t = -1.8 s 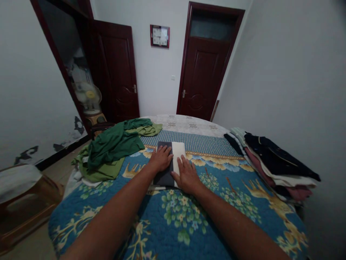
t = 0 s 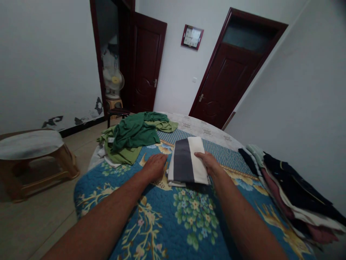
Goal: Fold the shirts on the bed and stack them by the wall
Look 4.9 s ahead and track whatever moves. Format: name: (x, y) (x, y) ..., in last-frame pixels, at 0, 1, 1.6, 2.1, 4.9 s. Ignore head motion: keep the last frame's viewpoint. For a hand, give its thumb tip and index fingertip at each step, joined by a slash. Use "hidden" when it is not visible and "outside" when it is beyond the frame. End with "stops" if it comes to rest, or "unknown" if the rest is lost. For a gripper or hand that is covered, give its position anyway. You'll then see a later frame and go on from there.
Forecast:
white shirt with gray stripe: (188, 160) (199, 165) (198, 165) (206, 167) (276, 150)
left hand: (162, 167)/(169, 158) (187, 164)/(190, 153) (175, 156)/(174, 155) (179, 167)/(191, 161) (177, 167)/(184, 158)
right hand: (195, 154)/(194, 152) (201, 171)/(203, 162) (210, 171)/(217, 167) (228, 171)/(224, 174) (291, 157)/(285, 154)

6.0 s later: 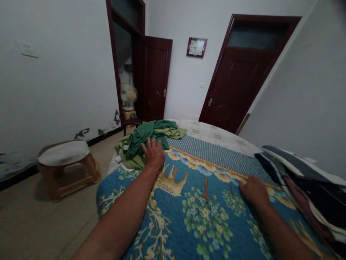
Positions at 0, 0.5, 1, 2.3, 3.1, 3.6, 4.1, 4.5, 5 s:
dark green shirt: (148, 136) (152, 136) (169, 141) (188, 177) (197, 180) (203, 185) (188, 153) (192, 157) (194, 152)
left hand: (161, 151)/(160, 142) (141, 142)/(140, 138) (194, 161)/(198, 157) (195, 182)/(199, 182) (202, 201)/(195, 182) (182, 180)/(181, 169) unknown
right hand: (241, 181)/(246, 181) (209, 174)/(209, 169) (207, 171)/(207, 163) (207, 193)/(195, 192) (227, 163)/(223, 162) (251, 169)/(248, 169) (245, 168)/(245, 170) (245, 167)/(245, 171) (254, 162)/(255, 164)

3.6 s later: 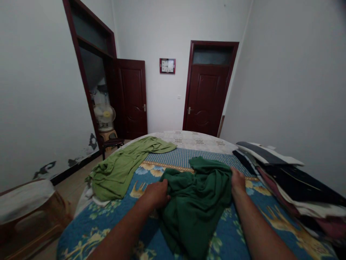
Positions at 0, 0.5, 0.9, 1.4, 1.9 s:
dark green shirt: (195, 196) (175, 165) (180, 169) (181, 164) (179, 175)
right hand: (231, 169)/(229, 168) (225, 169)/(226, 171) (225, 168)/(227, 171) (230, 161)/(232, 162) (217, 177)/(217, 172)

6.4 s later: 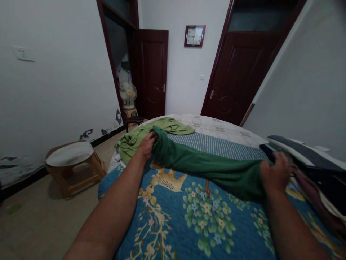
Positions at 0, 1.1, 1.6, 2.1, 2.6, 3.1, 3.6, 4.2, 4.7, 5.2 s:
dark green shirt: (208, 165) (220, 165) (216, 164) (216, 164) (215, 163) (219, 165) (212, 167) (211, 165) (200, 162) (203, 114)
left hand: (161, 137)/(161, 135) (181, 147)/(181, 147) (160, 135)/(162, 133) (172, 138)/(171, 138) (184, 152)/(187, 140) (189, 156)/(192, 149) (162, 147)/(156, 147) (162, 131)/(164, 132) (160, 129)/(161, 134) (162, 97)/(159, 95)
right hand: (254, 158)/(257, 148) (213, 158)/(214, 156) (215, 159)/(216, 155) (213, 156)/(213, 153) (212, 157)/(211, 155) (201, 162)/(198, 160) (188, 175)/(183, 174) (193, 172)/(187, 168) (227, 164)/(225, 160) (263, 119)/(264, 119)

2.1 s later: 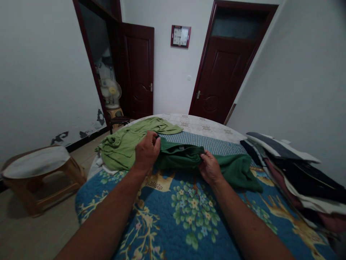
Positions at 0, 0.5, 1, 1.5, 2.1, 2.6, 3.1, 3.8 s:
dark green shirt: (202, 161) (201, 161) (205, 162) (199, 165) (198, 163) (188, 161) (190, 114) (184, 155)
left hand: (159, 139)/(158, 138) (172, 152)/(174, 140) (177, 155)/(180, 149) (149, 148)/(143, 149) (148, 132)/(151, 133) (147, 130)/(148, 135) (147, 97)/(145, 94) (137, 159)/(145, 151)
right hand: (199, 154)/(199, 151) (199, 155)/(198, 153) (188, 161)/(186, 159) (176, 175)/(171, 174) (181, 171)/(175, 168) (213, 161)/(211, 157) (242, 118)/(243, 118) (232, 170)/(231, 163)

